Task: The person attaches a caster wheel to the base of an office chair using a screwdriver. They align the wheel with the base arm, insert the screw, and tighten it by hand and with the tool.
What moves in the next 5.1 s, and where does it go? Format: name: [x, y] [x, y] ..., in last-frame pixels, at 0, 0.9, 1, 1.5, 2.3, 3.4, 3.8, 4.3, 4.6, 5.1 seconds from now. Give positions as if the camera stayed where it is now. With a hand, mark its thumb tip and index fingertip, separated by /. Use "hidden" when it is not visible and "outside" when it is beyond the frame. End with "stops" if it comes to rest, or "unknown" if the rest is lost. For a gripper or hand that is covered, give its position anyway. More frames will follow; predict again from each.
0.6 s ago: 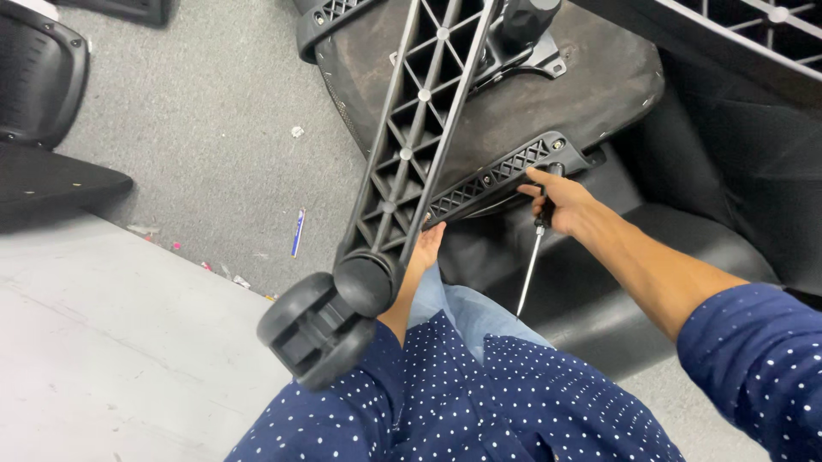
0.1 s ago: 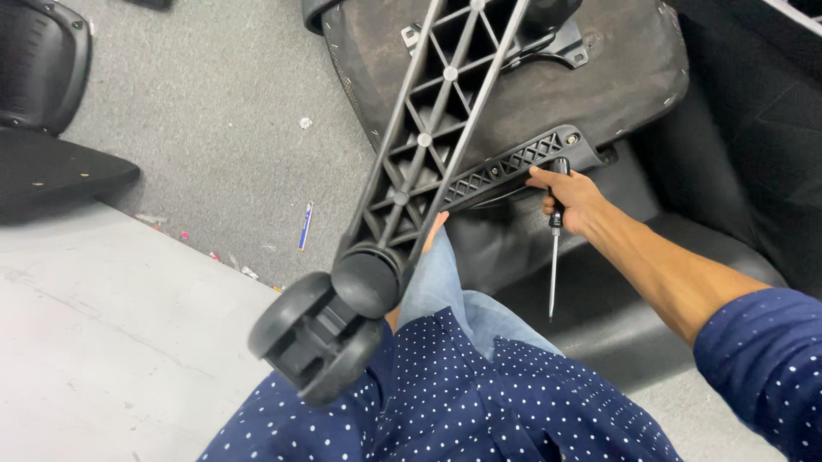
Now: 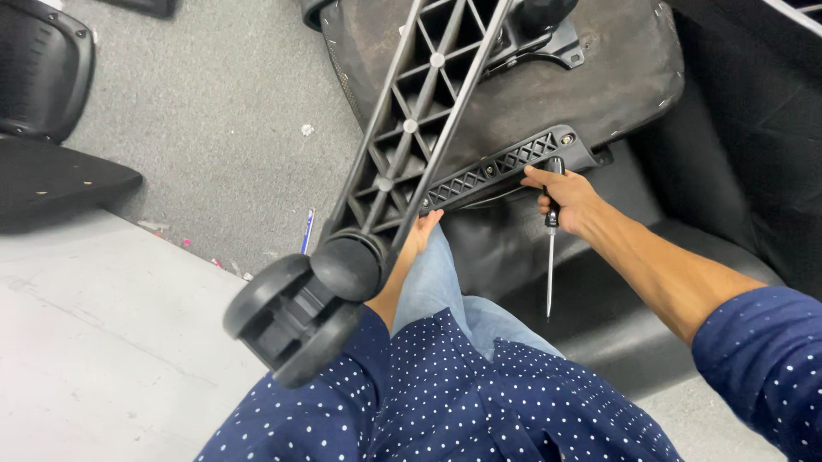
black-handled screwdriver: [552, 226] [536, 205] [542, 190] hidden hidden hidden hidden hidden hidden hidden
left hand: [416, 197]/[427, 206] [455, 182]/[456, 190] [490, 182]/[495, 177] [750, 239]/[758, 222] outside outside outside outside outside outside
right hand: [529, 169]/[534, 177] [513, 157]/[514, 166] [518, 140]/[519, 148] unknown

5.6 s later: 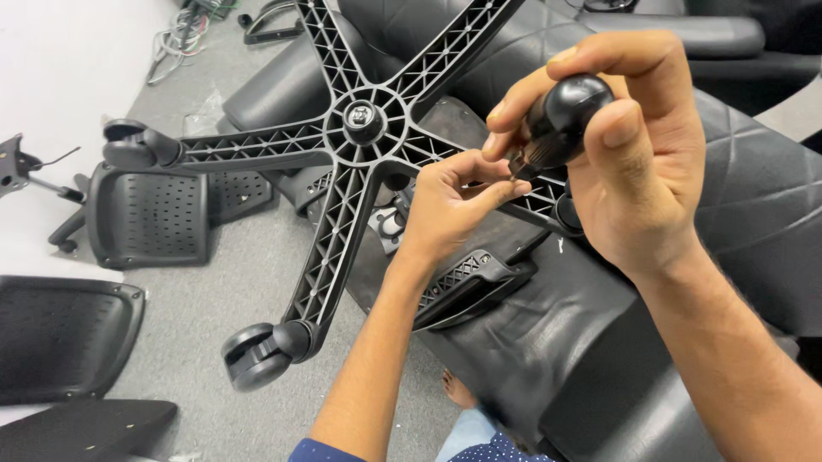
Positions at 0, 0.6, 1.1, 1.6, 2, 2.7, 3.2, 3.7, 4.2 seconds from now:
black-handled screwdriver: [550, 133] [512, 129] [534, 107] [621, 164] [646, 189] [610, 170] [609, 196] [572, 192] [589, 190]
left hand: [515, 182]/[513, 175] [512, 181]/[508, 173] [513, 179]/[514, 154] [547, 176]/[539, 168] [536, 183]/[521, 174] [529, 179]/[519, 174] [530, 189]/[529, 164] [517, 188]/[519, 173] [526, 190]/[524, 175]
right hand: [620, 132]/[582, 90] [526, 156]/[526, 83] [572, 88]/outside [650, 170]/[610, 97] [625, 244]/[611, 150] [583, 216]/[592, 123] [604, 232]/[658, 124] [567, 228]/[602, 149] [591, 222]/[655, 139]

